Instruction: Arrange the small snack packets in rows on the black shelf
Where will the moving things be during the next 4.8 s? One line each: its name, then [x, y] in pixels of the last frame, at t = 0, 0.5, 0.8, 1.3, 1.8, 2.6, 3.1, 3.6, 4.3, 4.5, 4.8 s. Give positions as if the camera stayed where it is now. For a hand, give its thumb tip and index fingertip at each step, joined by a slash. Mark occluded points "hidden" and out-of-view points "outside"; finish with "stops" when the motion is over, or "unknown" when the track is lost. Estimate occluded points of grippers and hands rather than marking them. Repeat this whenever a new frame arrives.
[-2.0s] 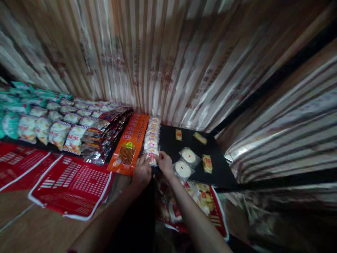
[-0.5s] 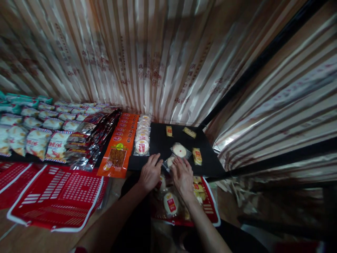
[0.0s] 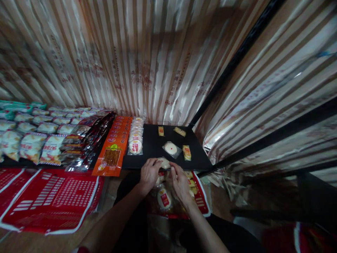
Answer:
round white rice cracker packet: [164, 164] [150, 165] [140, 158] [136, 151] [134, 151] [136, 151] [134, 152] [134, 152] [134, 152] hidden hidden
round white rice cracker packet: [171, 148] [171, 148] [171, 148] [171, 148] [171, 148] [159, 162] [154, 170] [146, 171] [136, 166] [135, 162] [136, 158]
left hand: [159, 166]/[161, 163] [141, 157]/[144, 154] [137, 165]/[141, 160] [137, 164]/[139, 157] [137, 163]/[138, 158] [140, 162]/[143, 159] [151, 174]/[149, 160] [140, 171]/[139, 171] [136, 170]/[133, 160] [133, 165]/[130, 157] [134, 164]/[132, 154]
right hand: [172, 168]/[169, 163] [156, 164]/[155, 162] [145, 160]/[145, 159] [140, 154]/[141, 155] [145, 153]/[145, 149] [161, 175]/[158, 161] [157, 174]/[154, 171] [152, 172]/[153, 165] [139, 161]/[138, 159] [137, 156]/[136, 150] [139, 153]/[139, 146]

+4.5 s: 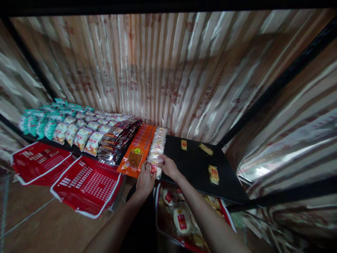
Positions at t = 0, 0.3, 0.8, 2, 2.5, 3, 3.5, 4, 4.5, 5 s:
round white rice cracker packet: [155, 169] [156, 166] [156, 164] [155, 160] stops
round white rice cracker packet: hidden hidden hidden [182, 219] [183, 222] [198, 219] [190, 174] [176, 137] [172, 136] [173, 136]
left hand: [154, 172]/[152, 164] [155, 171]/[154, 161] [155, 169]/[154, 159] [177, 205]/[177, 200] [180, 226]/[183, 215] [193, 212]/[195, 199] [185, 166]/[184, 158] [180, 144]/[179, 139] [177, 138]/[177, 137] [178, 137]/[177, 138]
right hand: [158, 164]/[157, 158] [159, 162]/[161, 155] [158, 148]/[158, 145] [190, 222]/[186, 213] [189, 232]/[189, 218] [208, 228]/[202, 223] [197, 174]/[197, 176] [182, 138]/[181, 138] [177, 137]/[177, 137] [179, 137]/[180, 136]

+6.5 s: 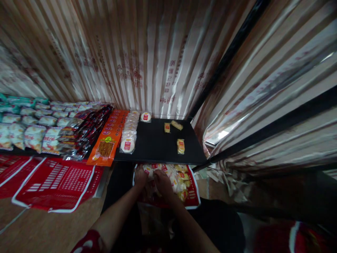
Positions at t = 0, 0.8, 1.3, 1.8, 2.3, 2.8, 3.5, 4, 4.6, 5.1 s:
round white rice cracker packet: hidden [154, 180] [154, 163] [150, 136] [147, 123] [146, 120] stops
left hand: [145, 173]/[144, 166] [149, 178]/[150, 180] [148, 161]/[148, 160] [150, 145]/[151, 138] [148, 129]/[147, 125] [148, 125]/[147, 122] [155, 143]/[159, 139] [154, 175]/[156, 169] [152, 172]/[154, 170] [152, 172]/[154, 167]
right hand: [156, 176]/[152, 174] [164, 182]/[165, 177] [160, 165]/[160, 164] [155, 137]/[156, 137] [151, 125]/[152, 125] [151, 122]/[151, 122] [159, 138]/[157, 135] [162, 172]/[158, 168] [159, 171]/[156, 166] [160, 174]/[156, 169]

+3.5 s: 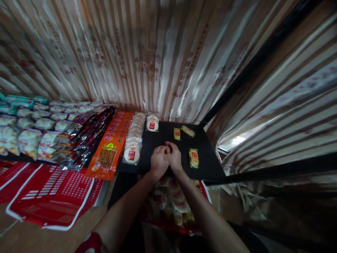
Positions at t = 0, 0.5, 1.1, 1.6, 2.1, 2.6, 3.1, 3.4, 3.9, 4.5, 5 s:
round white rice cracker packet: hidden hidden hidden hidden [163, 190] [168, 191] [174, 184] [166, 163] [155, 135] [153, 129] [153, 129]
left hand: [164, 154]/[168, 149] [162, 191]/[164, 183] [159, 187]/[161, 183] [159, 186]/[160, 180] unknown
right hand: [168, 148]/[165, 143] [171, 188]/[166, 182] [168, 186]/[163, 179] [169, 190]/[164, 183] [166, 193]/[166, 185] [173, 199]/[171, 191] [183, 187]/[184, 178] [171, 166]/[171, 162] [159, 136]/[159, 134] [157, 130]/[159, 125] [158, 131]/[160, 127]

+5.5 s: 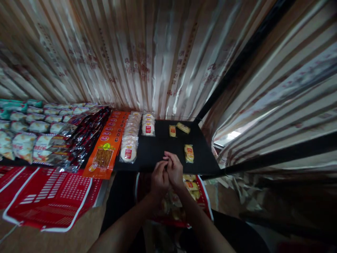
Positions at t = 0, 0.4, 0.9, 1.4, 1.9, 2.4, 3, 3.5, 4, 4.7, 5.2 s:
round white rice cracker packet: hidden hidden hidden [175, 189] [174, 204] [164, 179] [151, 144] [148, 135] stops
left hand: [164, 171]/[169, 164] [174, 201]/[178, 190] [168, 187]/[172, 181] unknown
right hand: [170, 160]/[164, 155] [179, 194]/[174, 186] [174, 188]/[169, 183] [184, 199]/[183, 186] [182, 198]/[177, 183] [171, 182]/[172, 175] [157, 145]/[157, 143] [155, 136]/[155, 130] [155, 136]/[156, 131] [176, 184]/[170, 176] [180, 195]/[179, 186]

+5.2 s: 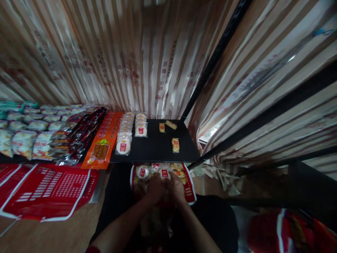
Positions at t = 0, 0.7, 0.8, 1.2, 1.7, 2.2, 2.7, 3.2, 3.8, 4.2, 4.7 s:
round white rice cracker packet: [165, 174] [164, 178] [162, 174] [149, 153] [146, 140] [141, 134] stops
round white rice cracker packet: hidden hidden hidden hidden hidden hidden hidden hidden [165, 173] [165, 173] [146, 146]
left hand: [162, 181]/[162, 175] [160, 181]/[158, 169] [158, 178]/[158, 171] [149, 159]/[145, 161] [144, 153]/[146, 152] [143, 145]/[144, 138] [143, 147]/[146, 141] [160, 171]/[164, 172] [163, 183]/[166, 175] [157, 174]/[160, 169] [142, 155]/[140, 145]
right hand: [168, 179]/[168, 173] [168, 176]/[164, 168] [165, 171]/[162, 161] [155, 153]/[158, 150] [150, 139]/[152, 137] [147, 132]/[146, 130] [148, 134]/[148, 132] [164, 166]/[161, 163] [173, 185]/[175, 181] [169, 174]/[173, 171] [149, 145]/[151, 142]

